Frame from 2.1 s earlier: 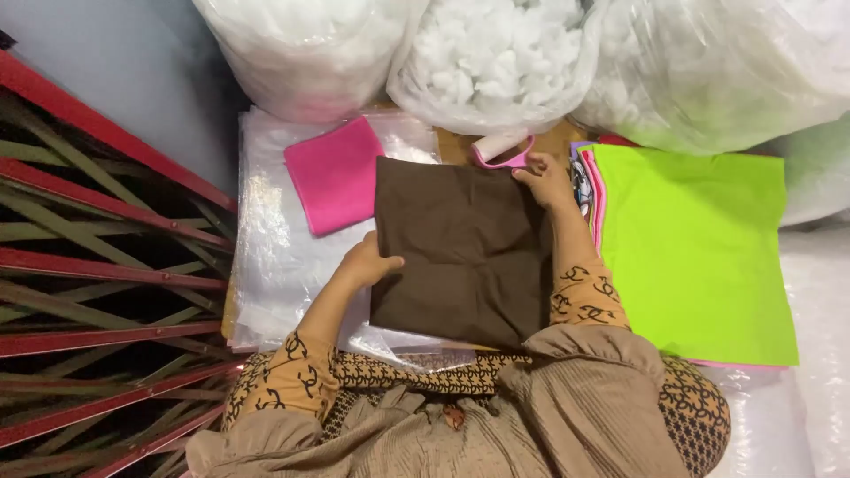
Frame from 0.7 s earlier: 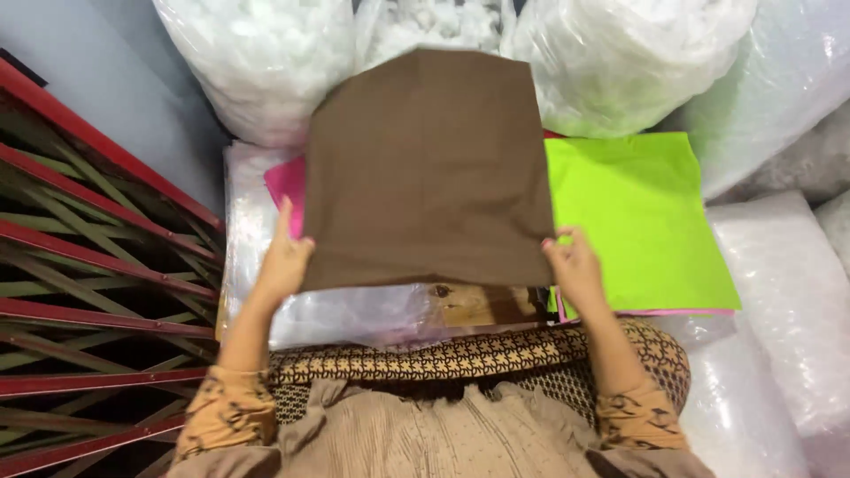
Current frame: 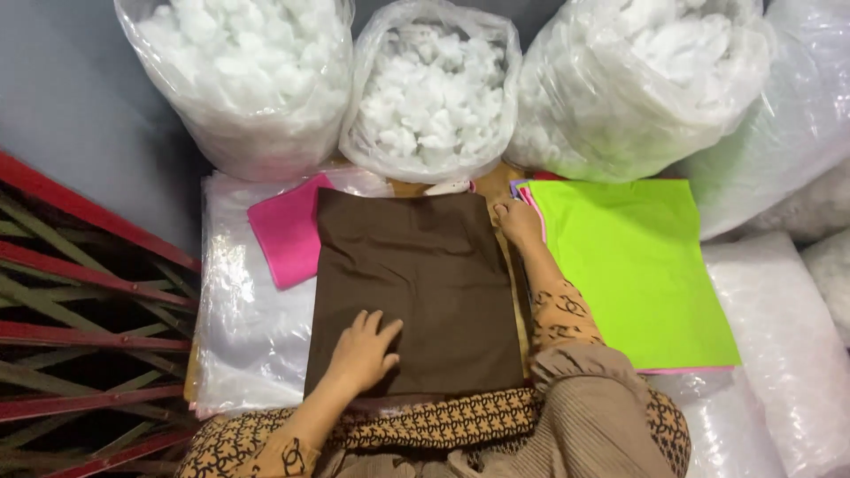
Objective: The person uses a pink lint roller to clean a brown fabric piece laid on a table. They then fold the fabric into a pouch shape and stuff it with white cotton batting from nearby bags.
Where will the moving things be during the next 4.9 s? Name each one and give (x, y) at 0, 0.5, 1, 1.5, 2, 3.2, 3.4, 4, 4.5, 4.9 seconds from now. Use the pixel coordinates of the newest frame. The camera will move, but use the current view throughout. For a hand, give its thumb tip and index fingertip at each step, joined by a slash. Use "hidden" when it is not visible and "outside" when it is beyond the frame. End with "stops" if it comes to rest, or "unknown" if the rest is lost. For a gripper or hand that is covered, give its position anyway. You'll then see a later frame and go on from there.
brown fabric square: (414, 295) (414, 295) (421, 289) (433, 260) (421, 273) stops
pink lint roller: (458, 187) (510, 169) (477, 229) (506, 206) (416, 294) (379, 321) (417, 332) (344, 337) (330, 350) (485, 360)
left hand: (396, 355)/(398, 324) (409, 355)/(409, 324) (343, 247)/(331, 229) (356, 204)/(356, 187) (381, 360)/(372, 331) (332, 349)/(341, 288) (331, 350)/(340, 288) (326, 326)/(335, 296) (322, 312)/(329, 300) (333, 317)/(334, 295)
right hand: (495, 207)/(497, 208) (522, 165)/(529, 173) (488, 212)/(489, 220) (524, 188)/(525, 201) (422, 272)/(420, 262) (405, 334)/(396, 313) (443, 344)/(434, 325) (371, 353)/(364, 331) (353, 364)/(348, 343) (507, 373)/(502, 357)

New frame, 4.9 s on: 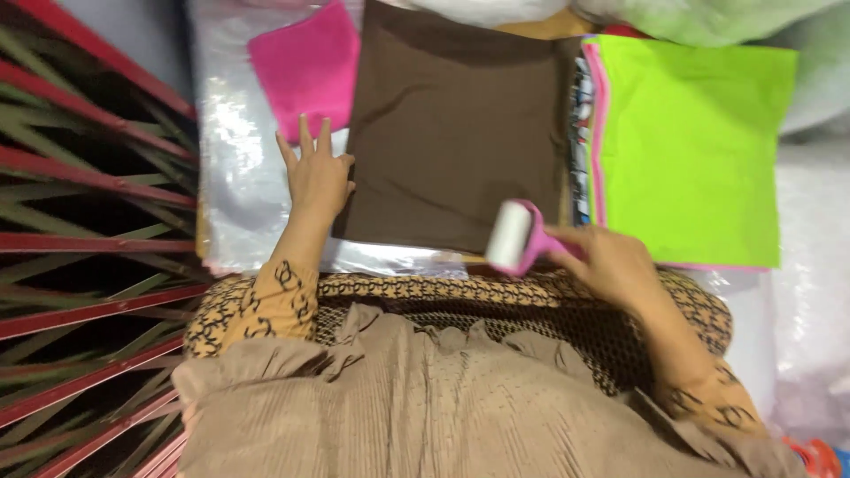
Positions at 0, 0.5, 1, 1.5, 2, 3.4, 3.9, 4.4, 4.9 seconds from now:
pink lint roller: (522, 239) (548, 252) (402, 159) (566, 197) (433, 127) (417, 98) (450, 82) (444, 77) (361, 54)
left hand: (352, 185)/(352, 160) (408, 229)/(383, 165) (363, 206)/(347, 154) (360, 209)/(347, 154) (374, 179)/(355, 142) (392, 164)/(353, 120) (416, 160)/(380, 119) (280, 108)/(252, 96) (460, 195)/(434, 152)
right hand: (546, 254)/(540, 238) (571, 274)/(564, 253) (433, 175)/(425, 152) (590, 209)/(580, 193) (460, 140)/(456, 122) (445, 101)/(437, 88) (486, 111)/(479, 77) (477, 88)/(468, 69) (398, 70)/(384, 46)

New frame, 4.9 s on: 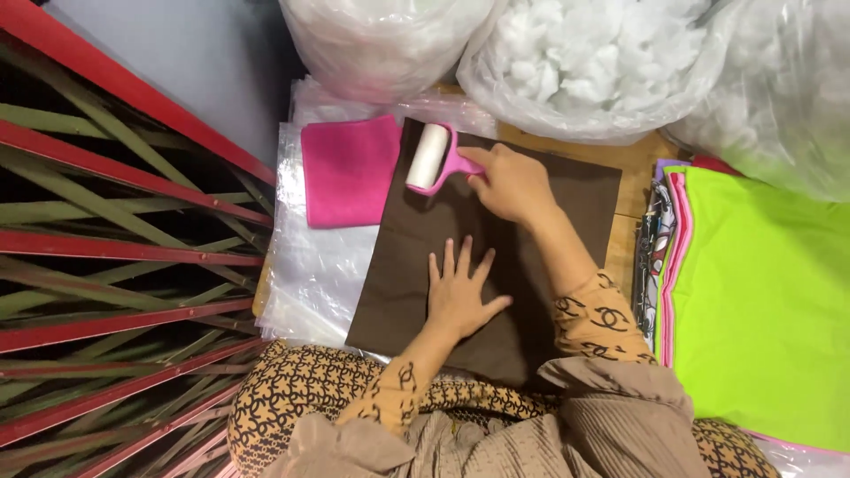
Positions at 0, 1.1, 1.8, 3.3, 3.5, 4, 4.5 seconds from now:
pink lint roller: (440, 159) (512, 179) (588, 229) (500, 362) (567, 378) (489, 291) (521, 271)
left hand: (511, 301)/(492, 250) (407, 187)/(399, 156) (461, 234)/(449, 202) (449, 340)/(447, 265) (450, 341)/(447, 266) (466, 340)/(453, 257) (478, 322)/(459, 248)
right hand: (472, 179)/(463, 154) (543, 192)/(535, 172) (620, 250)/(612, 229) (535, 385)/(521, 358) (595, 401)/(586, 374) (516, 313)/(510, 287) (553, 291)/(545, 267)

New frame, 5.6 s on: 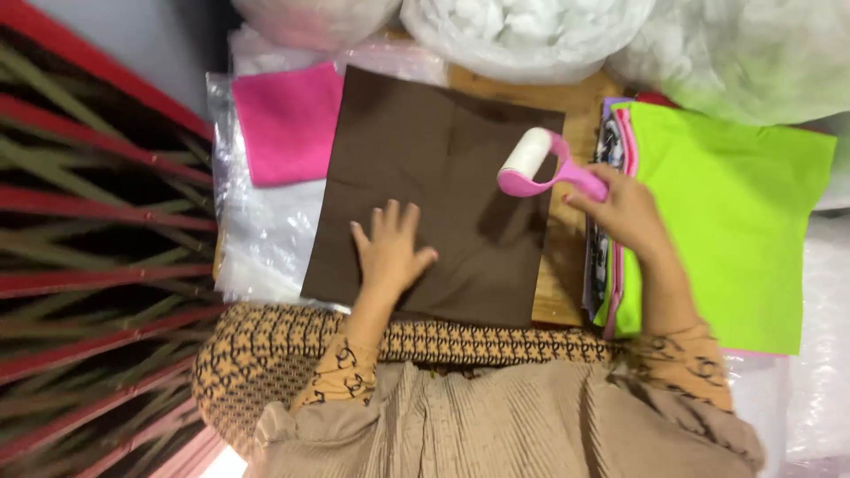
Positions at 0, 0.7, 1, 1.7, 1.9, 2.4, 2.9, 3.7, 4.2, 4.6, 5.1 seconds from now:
brown fabric square: (436, 199) (445, 210) (437, 206) (461, 186) (491, 213) (571, 130) (490, 218) (462, 220) stops
pink lint roller: (542, 166) (420, 149) (442, 108) (601, 185) (553, 250) (791, 67) (556, 256) (477, 154) (433, 120) (398, 157) (459, 173)
left hand: (432, 256)/(414, 207) (359, 279)/(352, 260) (332, 283)/(326, 263) (328, 120)/(299, 60) (405, 230)/(382, 221) (381, 20)/(367, 22) (352, 258)/(352, 230) (409, 312)/(419, 258) (415, 312)/(419, 252) (416, 311)/(419, 252) (450, 315)/(444, 269)
right hand: (566, 204)/(576, 176) (463, 170)/(460, 153) (482, 136)/(482, 116) (632, 220)/(644, 226) (575, 286)/(581, 279) (767, 140)/(793, 139) (557, 298)/(577, 295) (498, 133)/(498, 126) (424, 109)/(452, 96) (411, 130)/(409, 141) (474, 146)/(478, 146)

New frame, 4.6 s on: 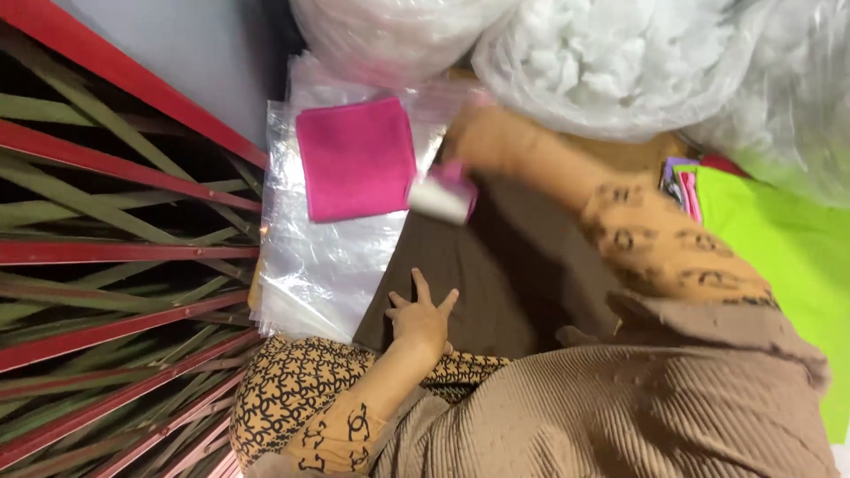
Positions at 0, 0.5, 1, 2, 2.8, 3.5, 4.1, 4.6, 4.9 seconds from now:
brown fabric square: (502, 263) (502, 263) (502, 263) (502, 263) (502, 263) (504, 259) (579, 230) (579, 223) (518, 232)
pink lint roller: (445, 193) (505, 214) (559, 212) (565, 296) (627, 217) (610, 191) (832, 157) (759, 282) (611, 274)
left hand: (449, 353)/(455, 289) (485, 363)/(481, 312) (513, 373)/(504, 327) (522, 327)/(484, 262) (518, 345)/(490, 271) (432, 151)/(429, 133) (491, 84)/(502, 52) (316, 260)/(363, 249) (380, 280)/(394, 282)
right hand: (461, 166)/(458, 177) (524, 188)/(528, 189) (584, 179)/(592, 183) (596, 284)/(576, 271) (646, 198)/(648, 202) (628, 237)/(632, 208) (800, 231)/(815, 240) (746, 333)/(764, 339) (619, 324)/(632, 307)

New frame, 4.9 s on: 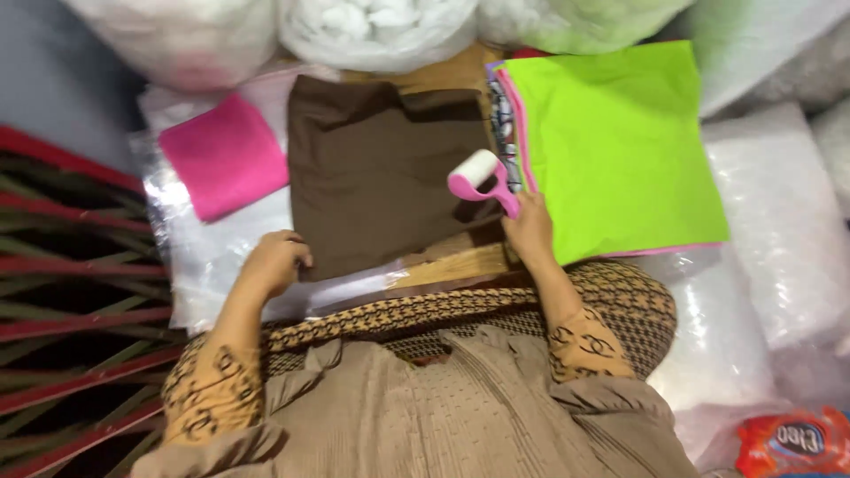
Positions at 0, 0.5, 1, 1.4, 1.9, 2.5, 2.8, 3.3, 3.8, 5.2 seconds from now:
brown fabric square: (392, 175) (396, 176) (396, 176) (396, 176) (396, 176) (396, 176) (392, 186) (364, 220) (383, 207) (365, 190)
pink lint roller: (483, 181) (407, 201) (502, 256) (320, 192) (336, 229) (440, 218) (465, 214) (419, 203) (389, 166) (451, 92)
left hand: (294, 265)/(308, 263) (330, 247)/(324, 208) (323, 254)/(322, 212) (296, 171)/(301, 160) (287, 162)/(298, 155) (309, 209)/(295, 207) (308, 236)/(303, 238) (361, 238)/(330, 219) (286, 149)/(271, 141) (350, 235)/(292, 203)
right hand: (508, 219)/(513, 201) (430, 229)/(434, 204) (517, 270)/(515, 250) (350, 226)/(339, 199) (370, 271)/(351, 240) (465, 254)/(456, 230) (481, 247)/(478, 224) (457, 208)/(447, 185) (417, 183)/(416, 176) (462, 86)/(460, 78)

